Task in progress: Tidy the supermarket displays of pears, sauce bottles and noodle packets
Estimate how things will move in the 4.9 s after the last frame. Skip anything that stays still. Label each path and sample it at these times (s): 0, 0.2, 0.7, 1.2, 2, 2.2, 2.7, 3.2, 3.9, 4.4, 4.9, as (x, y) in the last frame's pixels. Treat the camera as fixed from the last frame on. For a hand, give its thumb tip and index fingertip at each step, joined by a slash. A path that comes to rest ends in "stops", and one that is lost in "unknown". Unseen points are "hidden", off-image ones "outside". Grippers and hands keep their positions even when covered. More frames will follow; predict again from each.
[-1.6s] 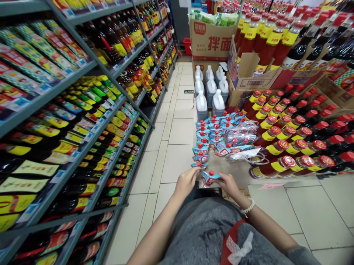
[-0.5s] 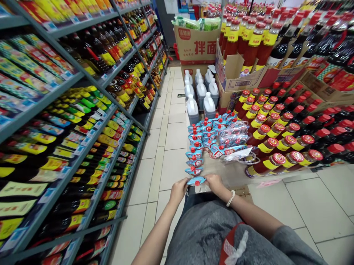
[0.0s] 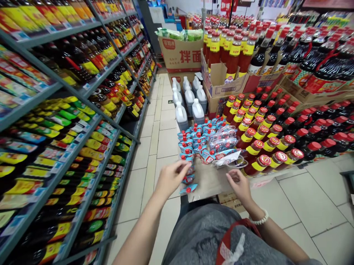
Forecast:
blue sauce pouch with red cap: (220, 155) (221, 151) (224, 139) (211, 182) (218, 179) (217, 180) (208, 181) stops
blue sauce pouch with red cap: (207, 157) (207, 157) (207, 157) (207, 157) (212, 159) (212, 159) (207, 168) (202, 174) stops
clear plastic-wrapped sauce pack: (228, 159) (228, 159) (228, 159) (228, 159) (228, 159) (228, 159) (228, 159) (228, 159) (236, 157) (232, 155) (230, 158)
left hand: (191, 168)/(192, 169) (231, 149)/(231, 149) (215, 138)/(217, 137) (200, 179)/(203, 179) (204, 154)/(211, 150) (207, 153)/(210, 153) (199, 167)/(201, 168) (199, 172)/(198, 174) (232, 162)/(232, 153) (230, 149)/(229, 153) (212, 161)/(214, 156)
right hand: (227, 176)/(228, 175) (218, 184)/(217, 180) (229, 184)/(229, 175) (217, 163)/(222, 151) (220, 181)/(220, 178) (218, 183)/(217, 179) (209, 184)/(208, 182) (216, 186)/(216, 178) (251, 158)/(251, 146) (223, 160)/(223, 154) (228, 165)/(232, 162)

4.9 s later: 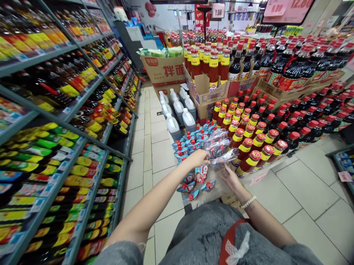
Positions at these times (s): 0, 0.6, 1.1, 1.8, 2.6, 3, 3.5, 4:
blue sauce pouch with red cap: (208, 185) (208, 185) (209, 185) (216, 187) hidden hidden hidden hidden
blue sauce pouch with red cap: (201, 174) (201, 174) (201, 174) (203, 173) (194, 183) (200, 184) (203, 184) (203, 184)
left hand: (209, 164)/(211, 159) (209, 164)/(206, 159) (209, 169)/(207, 165) (202, 169)/(202, 166) (185, 170)/(183, 171) (190, 175)/(185, 176) (194, 177)/(190, 177) (194, 174)/(191, 174)
right hand: (225, 165)/(228, 162) (225, 176)/(226, 169) (211, 192)/(212, 178) (217, 186)/(216, 187) (210, 187)/(206, 176) (216, 185)/(213, 176) (220, 181)/(214, 178) (219, 185)/(215, 177)

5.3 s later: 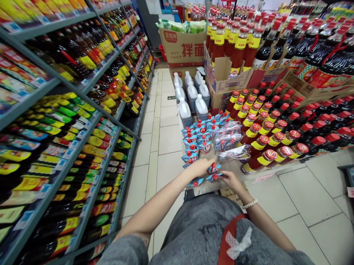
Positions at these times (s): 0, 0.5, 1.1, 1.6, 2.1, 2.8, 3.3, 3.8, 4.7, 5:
blue sauce pouch with red cap: (205, 146) (205, 146) (205, 146) (205, 146) (205, 146) (205, 146) (205, 146) (207, 149) (206, 164) (206, 164)
left hand: (208, 167)/(213, 165) (204, 174)/(211, 170) (188, 189)/(192, 183) (180, 194)/(192, 187) (184, 186)/(186, 182) (183, 179)/(186, 178) (188, 149)/(188, 150) (204, 145)/(207, 144) (197, 156)/(200, 153) (190, 165)/(191, 164)
right hand: (217, 176)/(215, 176) (215, 179)/(214, 178) (217, 179)/(214, 177) (215, 179)/(213, 178) (220, 179)/(216, 174) (214, 172)/(212, 169) (215, 171)/(213, 169) (218, 173)/(216, 166) (217, 172)/(216, 168) (221, 169)/(219, 167)

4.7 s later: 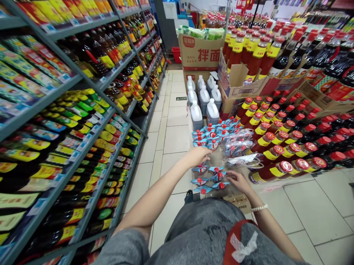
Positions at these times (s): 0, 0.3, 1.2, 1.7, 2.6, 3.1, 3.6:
blue sauce pouch with red cap: (212, 145) (212, 145) (212, 145) (214, 147) (216, 148) (218, 146) (218, 156)
left hand: (208, 161)/(211, 158) (200, 169)/(201, 168) (205, 151)/(202, 149) (211, 144)/(212, 141) (209, 138)/(209, 135) (212, 138)/(212, 135) (220, 156)/(219, 153)
right hand: (226, 178)/(224, 174) (231, 176)/(228, 173) (231, 176)/(228, 174) (235, 173)/(230, 168) (220, 154)/(220, 146) (220, 149)/(223, 147) (229, 151)/(230, 142)

